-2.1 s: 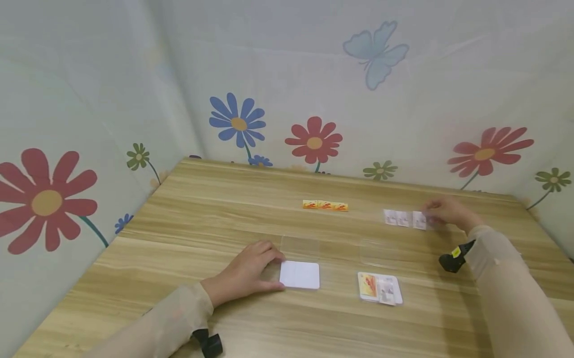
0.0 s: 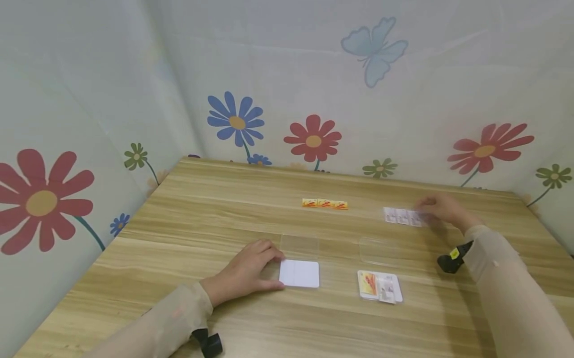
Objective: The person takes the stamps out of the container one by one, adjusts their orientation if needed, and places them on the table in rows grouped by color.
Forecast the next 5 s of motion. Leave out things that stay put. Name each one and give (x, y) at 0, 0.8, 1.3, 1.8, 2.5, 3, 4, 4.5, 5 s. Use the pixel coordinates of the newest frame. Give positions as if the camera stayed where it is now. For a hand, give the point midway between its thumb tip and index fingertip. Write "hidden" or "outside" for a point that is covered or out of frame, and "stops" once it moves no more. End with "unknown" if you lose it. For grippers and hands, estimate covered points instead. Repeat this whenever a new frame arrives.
left hand: (279, 270) (279, 272) (280, 270) (280, 261) (298, 258) (313, 262) (342, 272) (350, 275) (354, 279)
right hand: (406, 207) (408, 200) (409, 202) (409, 206) (401, 220) (393, 231) (372, 255) (364, 267) (362, 272)

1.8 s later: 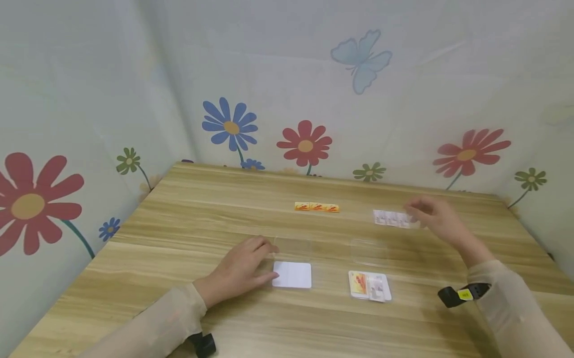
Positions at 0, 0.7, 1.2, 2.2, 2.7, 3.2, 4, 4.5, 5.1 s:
left hand: (273, 261) (290, 258) (305, 261) (334, 270) (342, 274) (345, 278) stops
right hand: (397, 207) (389, 220) (382, 230) (362, 254) (355, 266) (353, 271) stops

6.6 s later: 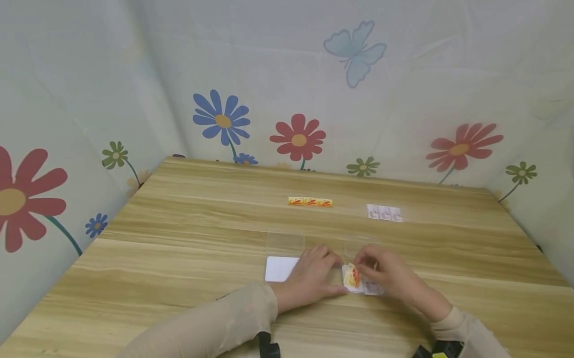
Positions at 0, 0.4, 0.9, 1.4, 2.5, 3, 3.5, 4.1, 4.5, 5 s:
yellow and red stamp: (352, 275) (354, 273) (360, 264) (364, 257) (367, 225) (364, 207) (356, 192) (350, 189) (349, 193) (345, 199)
right hand: (349, 265) (352, 263) (359, 254) (364, 250) (368, 220) (366, 203) (358, 191) (352, 188) (349, 193) (346, 199)

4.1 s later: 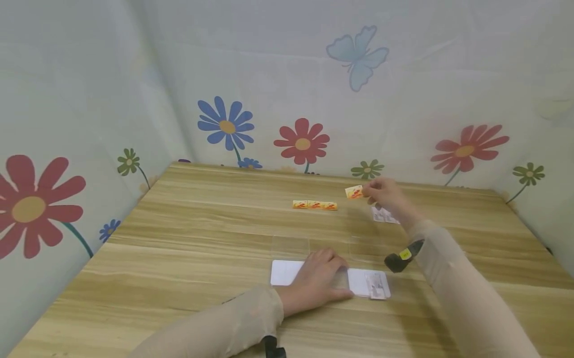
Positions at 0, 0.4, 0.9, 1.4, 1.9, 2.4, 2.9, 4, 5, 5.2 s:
yellow and red stamp: (354, 192) (353, 196) (349, 201) (347, 204) stops
right hand: (356, 191) (353, 196) (350, 202) (347, 205) (347, 206) (347, 208) (346, 206) (350, 187) (359, 195) (361, 198)

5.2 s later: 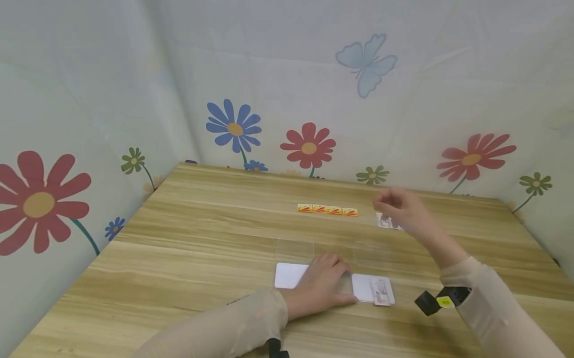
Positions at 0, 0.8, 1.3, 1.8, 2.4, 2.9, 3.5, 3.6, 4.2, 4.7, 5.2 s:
right hand: (366, 203) (367, 225) (367, 236) (371, 246) (372, 260) (371, 268) (370, 275) stops

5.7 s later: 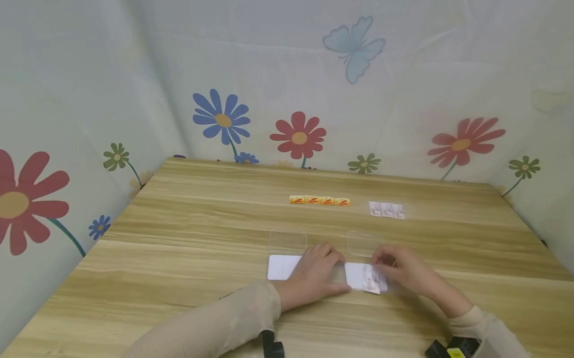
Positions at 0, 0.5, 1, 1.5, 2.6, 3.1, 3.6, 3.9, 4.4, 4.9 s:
pale pink stamp: (372, 279) (373, 279) (373, 278) (374, 276) (386, 266) (395, 256) (399, 243) (400, 235) (402, 225) (401, 218)
right hand: (365, 263) (366, 263) (367, 261) (369, 259) (382, 251) (390, 241) (393, 229) (394, 222) (395, 210) (393, 204)

